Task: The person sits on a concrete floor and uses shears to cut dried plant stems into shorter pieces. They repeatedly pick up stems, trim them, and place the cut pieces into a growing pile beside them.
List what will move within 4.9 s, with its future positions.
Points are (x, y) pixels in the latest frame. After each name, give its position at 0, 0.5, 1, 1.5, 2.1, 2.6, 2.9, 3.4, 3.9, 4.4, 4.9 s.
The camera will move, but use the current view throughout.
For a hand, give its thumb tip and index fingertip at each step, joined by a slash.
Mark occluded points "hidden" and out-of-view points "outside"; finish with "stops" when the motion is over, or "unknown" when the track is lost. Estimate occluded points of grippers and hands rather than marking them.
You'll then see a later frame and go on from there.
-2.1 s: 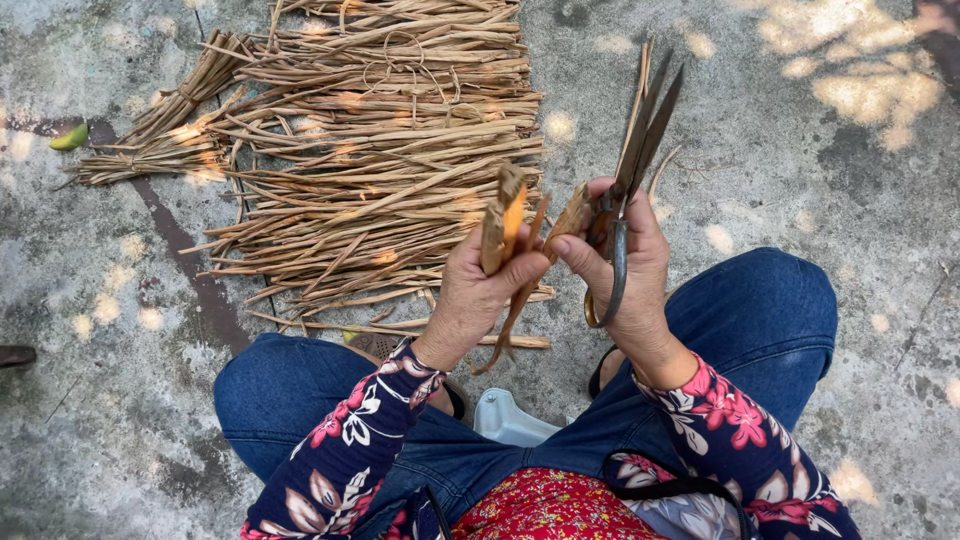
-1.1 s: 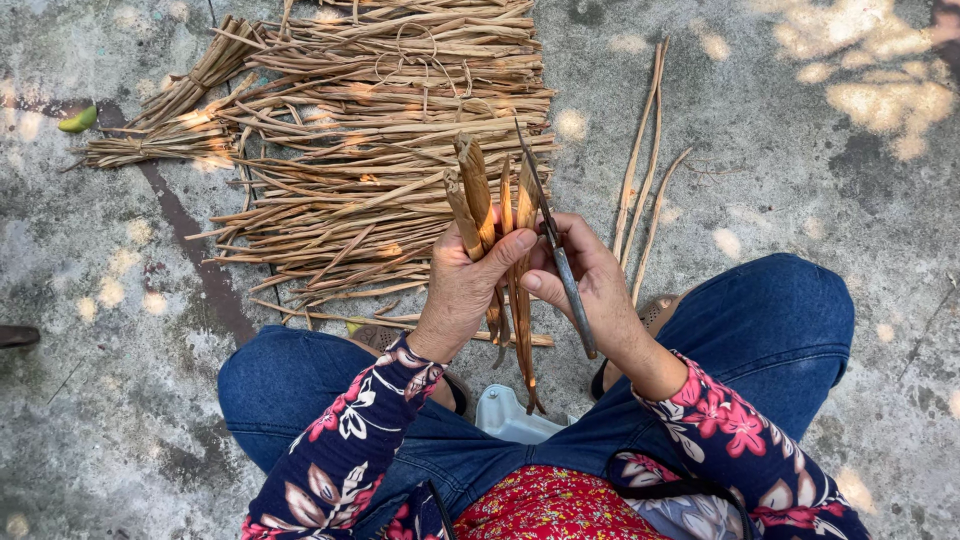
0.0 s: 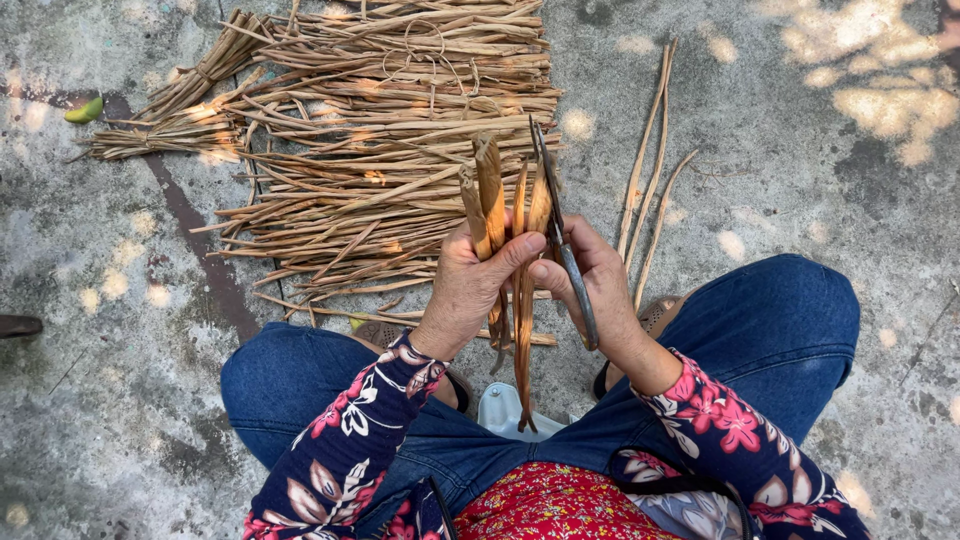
metal shears: (559, 234) (585, 209) (584, 204) (613, 188) (631, 176) (634, 171) (637, 170) (663, 154) (629, 170) (620, 169) (608, 175)
bunch of dried plant stems: (507, 258) (509, 259) (513, 258) (533, 261) (524, 262) (531, 262) (529, 265) (514, 240) (538, 252) (528, 244) (537, 251)
left hand: (532, 239)/(531, 233) (531, 235)/(533, 229) (532, 240)/(548, 227) (564, 267)/(565, 241) (549, 248)/(553, 234) (553, 254)/(554, 239) (554, 255)/(555, 242) (531, 234)/(537, 218) (562, 258)/(560, 240) (552, 250)/(550, 224) (553, 253)/(555, 235)
right hand: (531, 264)/(537, 236) (541, 251)/(555, 210) (542, 251)/(554, 209) (556, 234)/(585, 178) (570, 230)/(592, 174) (573, 226)/(593, 170) (574, 226)/(593, 173) (595, 209)/(616, 158) (571, 229)/(590, 169) (569, 225)/(586, 174) (562, 227)/(578, 180)

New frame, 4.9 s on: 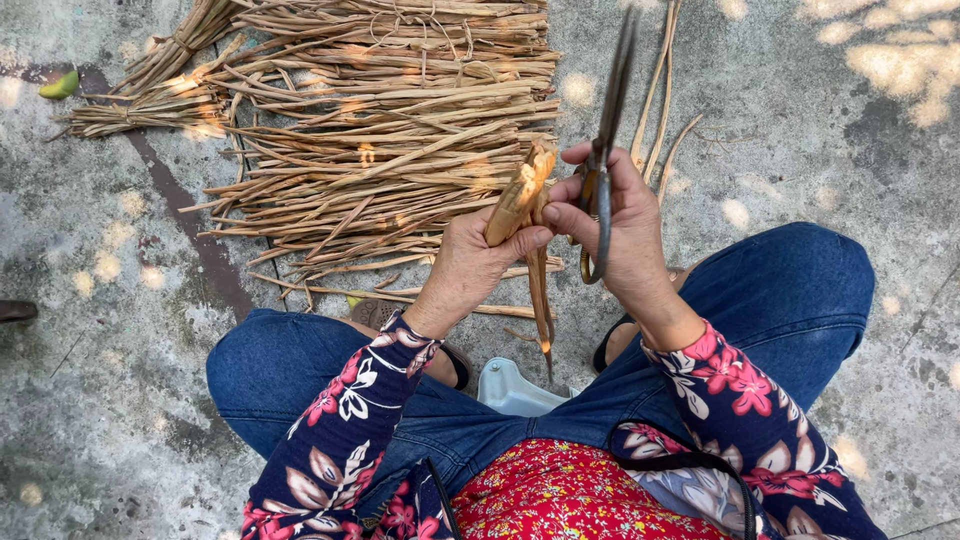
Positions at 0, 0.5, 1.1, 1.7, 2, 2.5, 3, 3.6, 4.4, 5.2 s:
metal shears: (600, 153) (617, 149) (625, 133) (605, 140) (548, 202) (533, 205) (538, 209) (611, 156) (616, 128) (539, 207)
bunch of dried plant stems: (525, 233) (526, 248) (522, 245) (510, 234) (486, 226) (494, 229) (497, 232) (503, 245) (514, 253) (497, 239)
left hand: (542, 235)/(545, 216) (556, 252)/(559, 245) (521, 207)/(559, 219) (525, 208)/(534, 196) (496, 187)/(495, 175) (498, 187)/(497, 177) (501, 190)/(505, 181) (528, 201)/(526, 192) (534, 209)/(536, 191) (499, 187)/(494, 176)
right hand: (551, 209)/(568, 159) (560, 205)/(590, 142) (578, 197)/(586, 141) (564, 189)/(580, 144) (516, 235)/(530, 180) (504, 245)/(515, 195) (513, 241)/(519, 211) (544, 206)/(575, 154) (565, 187)/(575, 139) (510, 252)/(523, 198)

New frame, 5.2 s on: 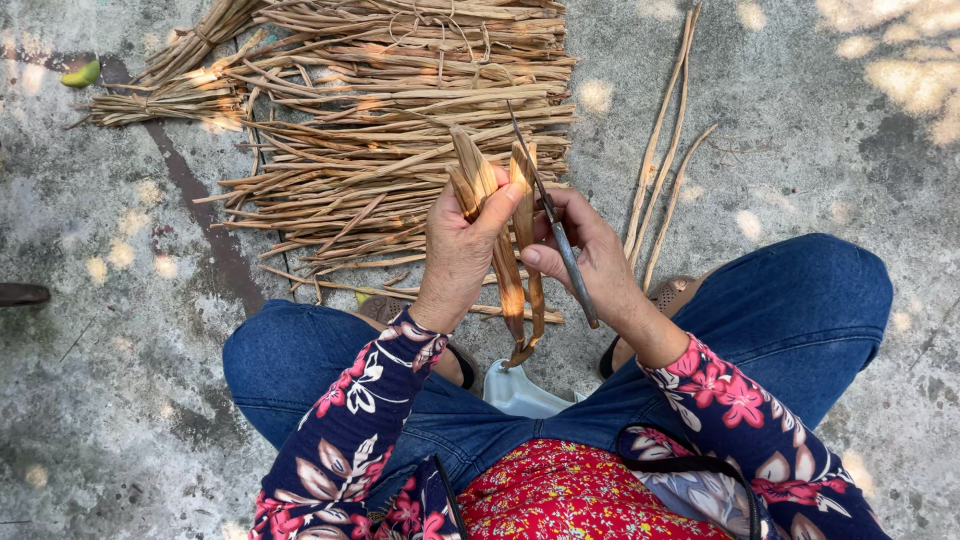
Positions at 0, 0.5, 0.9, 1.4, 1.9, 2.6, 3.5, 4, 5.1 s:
metal shears: (550, 213) (547, 212) (578, 189) (574, 182) (599, 165) (573, 180) (589, 165) (560, 170) (552, 186)
bunch of dried plant stems: (507, 243) (508, 243) (510, 245) (517, 245) (521, 243) (528, 246) (528, 230) (544, 245) (537, 237)
left hand: (512, 192)/(507, 180) (510, 192)/(507, 183) (518, 199)/(515, 181) (529, 201)/(533, 184) (531, 204)/(533, 192) (530, 188)/(535, 172) (507, 175)/(484, 180) (535, 197)/(513, 192) (498, 169)/(494, 169)
right hand: (520, 256)/(534, 203) (523, 256)/(530, 216) (531, 239)/(548, 197) (540, 235)/(548, 194) (554, 210)/(570, 163) (531, 229)/(548, 188) (551, 207)/(565, 167) (537, 226)/(546, 182) (536, 236)/(538, 187)

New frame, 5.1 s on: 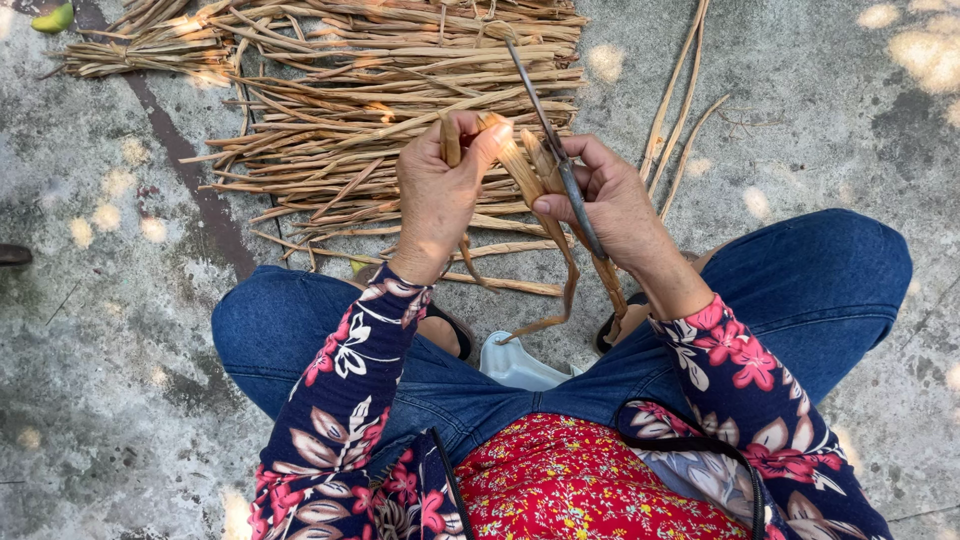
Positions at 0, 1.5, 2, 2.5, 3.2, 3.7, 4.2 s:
metal shears: (558, 153) (550, 146) (553, 147) (562, 143) (575, 125) (586, 115) (572, 122)
bunch of dried plant stems: (540, 207) (524, 212) (531, 207) (534, 207) (531, 209) (527, 221) (532, 236)
left hand: (502, 132)/(498, 132) (512, 147)/(501, 129) (504, 136)/(496, 134) (515, 149)/(506, 143) (515, 147)/(512, 141) (518, 161)/(533, 158) (533, 168)/(548, 167)
right hand: (539, 206)/(544, 154) (532, 206)/(540, 160) (534, 206)/(540, 159) (539, 198)/(549, 154) (552, 183)/(557, 137) (558, 176)/(573, 127) (553, 169)/(561, 131)

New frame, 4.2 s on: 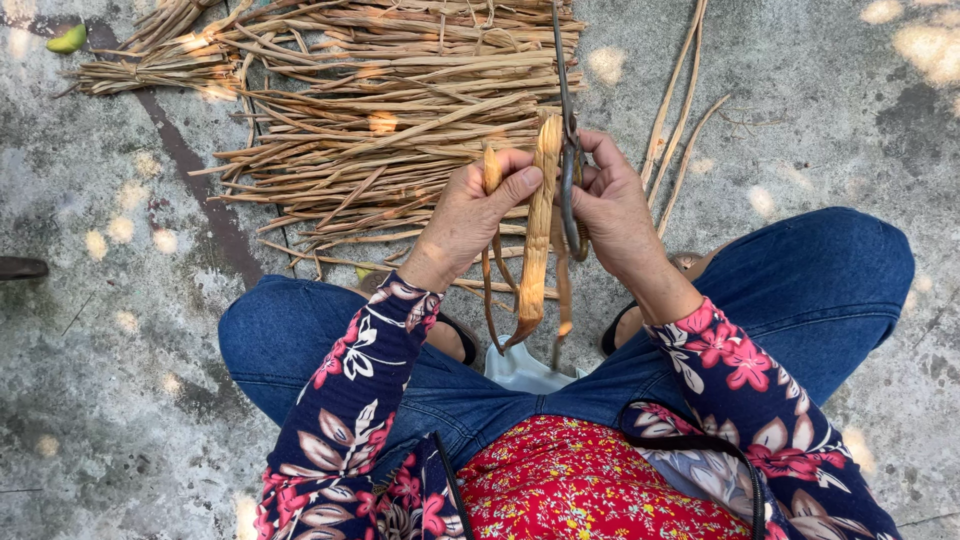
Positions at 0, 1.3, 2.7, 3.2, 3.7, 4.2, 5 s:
metal shears: (570, 127) (608, 232) (595, 217) (599, 218) (612, 200) (559, 214) (597, 199)
bunch of dried plant stems: (533, 240) (489, 226) (483, 249) (482, 254) (502, 250) (482, 223) (468, 233)
left hand: (532, 173)/(547, 173) (537, 226)/(534, 196) (500, 221)/(512, 215) (507, 209)/(520, 204) (553, 206)/(544, 140) (519, 194)/(491, 113) (511, 184)/(496, 137)
right hand: (551, 174)/(559, 136) (606, 299)/(611, 223) (580, 268)/(577, 224) (579, 262)/(584, 229) (570, 240)/(593, 170) (547, 269)/(560, 205) (568, 235)/(579, 204)

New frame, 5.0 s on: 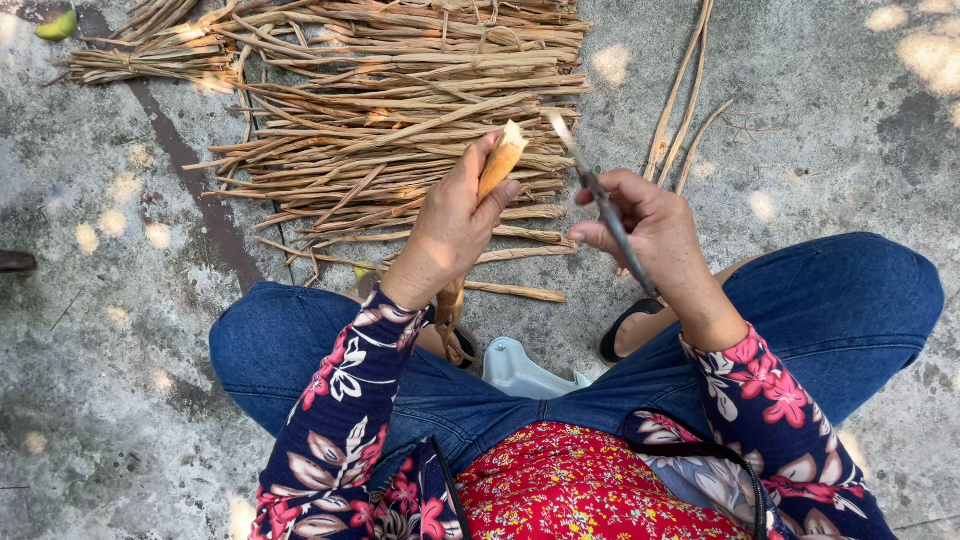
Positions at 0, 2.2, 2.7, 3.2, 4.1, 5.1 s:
metal shears: (600, 198) (641, 139) (656, 142) (663, 130) (719, 190) (755, 167)
bunch of dried plant stems: (468, 233) (680, 186) stops
bunch of dried plant stems: hidden hidden hidden hidden (467, 240) (503, 235)
right hand: (571, 235)/(582, 203) (671, 172)/(662, 130) (681, 191)/(679, 135) (687, 172)/(690, 117) (693, 246)/(726, 192) (719, 225)/(752, 173)

